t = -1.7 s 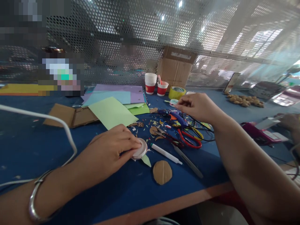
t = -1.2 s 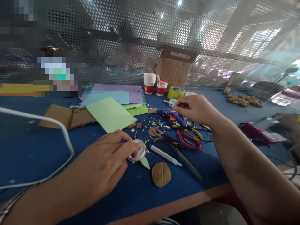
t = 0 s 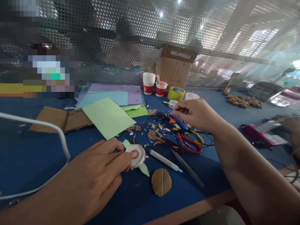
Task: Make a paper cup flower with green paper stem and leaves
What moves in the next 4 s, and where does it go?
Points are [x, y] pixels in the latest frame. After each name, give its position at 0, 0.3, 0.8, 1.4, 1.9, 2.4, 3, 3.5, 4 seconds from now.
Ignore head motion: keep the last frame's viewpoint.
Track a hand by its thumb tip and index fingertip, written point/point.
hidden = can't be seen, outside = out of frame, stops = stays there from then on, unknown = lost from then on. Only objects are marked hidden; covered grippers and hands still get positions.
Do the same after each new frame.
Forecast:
white marker with teal end: [165, 161] [165, 161] [165, 161] [165, 161] [156, 156] [146, 143] [144, 151] [143, 154] [146, 153]
left hand: [118, 165]/[140, 158] [127, 158]/[135, 159] [134, 152]/[134, 155] [103, 168]/[104, 174] [125, 171]/[118, 159] [133, 167]/[128, 145] [134, 167]/[131, 138] [132, 167]/[131, 145] [131, 166]/[131, 147]
right hand: [173, 113]/[175, 115] [176, 109]/[178, 112] [180, 104]/[183, 109] [180, 106]/[183, 109] [161, 160]/[164, 157] [139, 145]/[138, 143] [137, 155]/[132, 152] [136, 157]/[132, 151] [138, 156]/[134, 151]

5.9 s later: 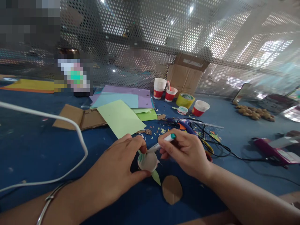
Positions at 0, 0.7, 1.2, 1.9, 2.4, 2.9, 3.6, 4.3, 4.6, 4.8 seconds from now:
cut paper cup with green leaves: [148, 161] [148, 161] [147, 161] [148, 162] [149, 164] [148, 163] [148, 163] [144, 153] [126, 141] [135, 141]
white marker with teal end: [162, 143] [163, 147] [161, 159] [165, 160] [166, 148] [166, 145] [171, 137] [187, 126] [188, 122] [188, 122]
left hand: [147, 169]/[144, 156] [147, 170]/[143, 156] [147, 170]/[143, 156] [148, 171]/[143, 156] [148, 171]/[144, 156] [149, 172]/[144, 157] [149, 171]/[143, 156] [149, 157]/[147, 148] [119, 136]/[135, 134] [139, 150]/[142, 140]
right hand: [158, 147]/[159, 149] [158, 152]/[158, 152] [157, 159]/[156, 155] [163, 163]/[159, 160] [163, 152]/[161, 151] [161, 139]/[169, 148] [172, 130]/[177, 140] [197, 116]/[193, 127] [201, 112]/[197, 126] [199, 113]/[196, 126]

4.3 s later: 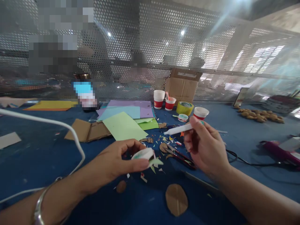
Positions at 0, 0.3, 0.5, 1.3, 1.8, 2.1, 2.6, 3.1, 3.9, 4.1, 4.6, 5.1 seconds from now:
cut paper cup with green leaves: [144, 157] [126, 142] [134, 143] [147, 167] stops
white marker with teal end: [182, 129] [182, 125] [182, 125] [162, 161] [162, 156] [159, 157] [158, 162] [159, 165] [149, 180] [151, 181] [150, 185] [152, 180]
left hand: [149, 160]/[147, 153] [120, 136]/[134, 137] [137, 150]/[141, 143] [155, 185]/[147, 161] [155, 187]/[146, 161] [156, 186]/[146, 162] [157, 186]/[145, 162] [155, 185]/[144, 161] [150, 179]/[145, 164] [153, 180]/[146, 163] [149, 178]/[145, 164] [150, 181]/[144, 164]
right hand: [188, 119]/[188, 130] [190, 115]/[192, 129] [189, 116]/[191, 129] [158, 161]/[159, 162] [158, 156]/[159, 158] [156, 160]/[156, 159] [152, 168]/[154, 163] [154, 173]/[154, 167] [151, 192]/[144, 184] [153, 190]/[147, 182] [153, 195]/[145, 187] [155, 188]/[147, 182]

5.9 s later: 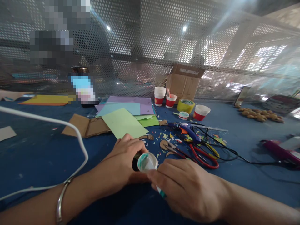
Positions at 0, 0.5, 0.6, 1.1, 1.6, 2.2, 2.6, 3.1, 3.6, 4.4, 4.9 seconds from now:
white marker with teal end: [155, 178] [163, 160] [164, 160] [162, 149] [158, 151] [161, 152] [162, 151] [162, 146] [162, 146] stops
right hand: [159, 191]/[149, 183] [163, 167]/[155, 162] [162, 164]/[155, 161] [159, 145]/[158, 151] [156, 145]/[156, 153] [158, 146]/[160, 152] [160, 142]/[162, 149] [161, 141]/[160, 146] [161, 142]/[160, 147] [159, 143]/[157, 148] [158, 144]/[157, 149]

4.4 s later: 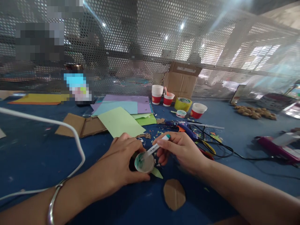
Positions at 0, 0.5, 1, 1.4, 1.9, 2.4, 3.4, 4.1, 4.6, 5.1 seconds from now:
white marker with teal end: [157, 146] [157, 146] [162, 145] [162, 148] [165, 151] [176, 152] [175, 157] stops
left hand: [149, 177]/[143, 158] [148, 177]/[144, 158] [149, 177]/[145, 157] [150, 177]/[145, 157] [148, 176]/[144, 158] [147, 174]/[144, 157] [149, 177]/[145, 158] [146, 176]/[151, 152] [148, 178]/[152, 150] [150, 179]/[153, 151]
right hand: [156, 142]/[154, 147] [155, 143]/[155, 148] [156, 141]/[164, 147] [159, 143]/[163, 150] [164, 141]/[170, 150] [174, 144]/[181, 150] [192, 118]/[192, 121] [165, 88]/[168, 89] [164, 89]/[167, 89] [163, 90]/[166, 90]

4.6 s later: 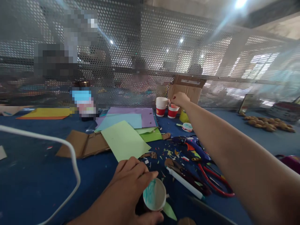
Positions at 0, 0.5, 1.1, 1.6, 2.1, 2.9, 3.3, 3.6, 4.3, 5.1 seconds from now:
cut paper cup with green leaves: [154, 194] [154, 195] [154, 202] [154, 202] [154, 202] [155, 200] [155, 199] [154, 197] [155, 196] [153, 192]
red-orange marker: [170, 103] [169, 104] [176, 125] [146, 170] [193, 205] [179, 216] [178, 214] [176, 219] [183, 216] [185, 208]
left hand: [157, 218]/[160, 176] [160, 221]/[161, 177] [157, 179]/[152, 150] [148, 159]/[145, 156] [130, 142]/[125, 152] [157, 224]/[154, 181] [159, 214]/[152, 194] [158, 219]/[157, 184] [157, 216]/[156, 185] [153, 209]/[149, 185]
right hand: [169, 101]/[172, 102] [168, 102]/[171, 103] [171, 114]/[172, 116] [147, 173]/[147, 166] [177, 180]/[176, 178] [170, 203]/[167, 202] [171, 202]/[168, 200] [169, 205]/[161, 206] [176, 202]/[174, 201] [183, 190]/[177, 193]

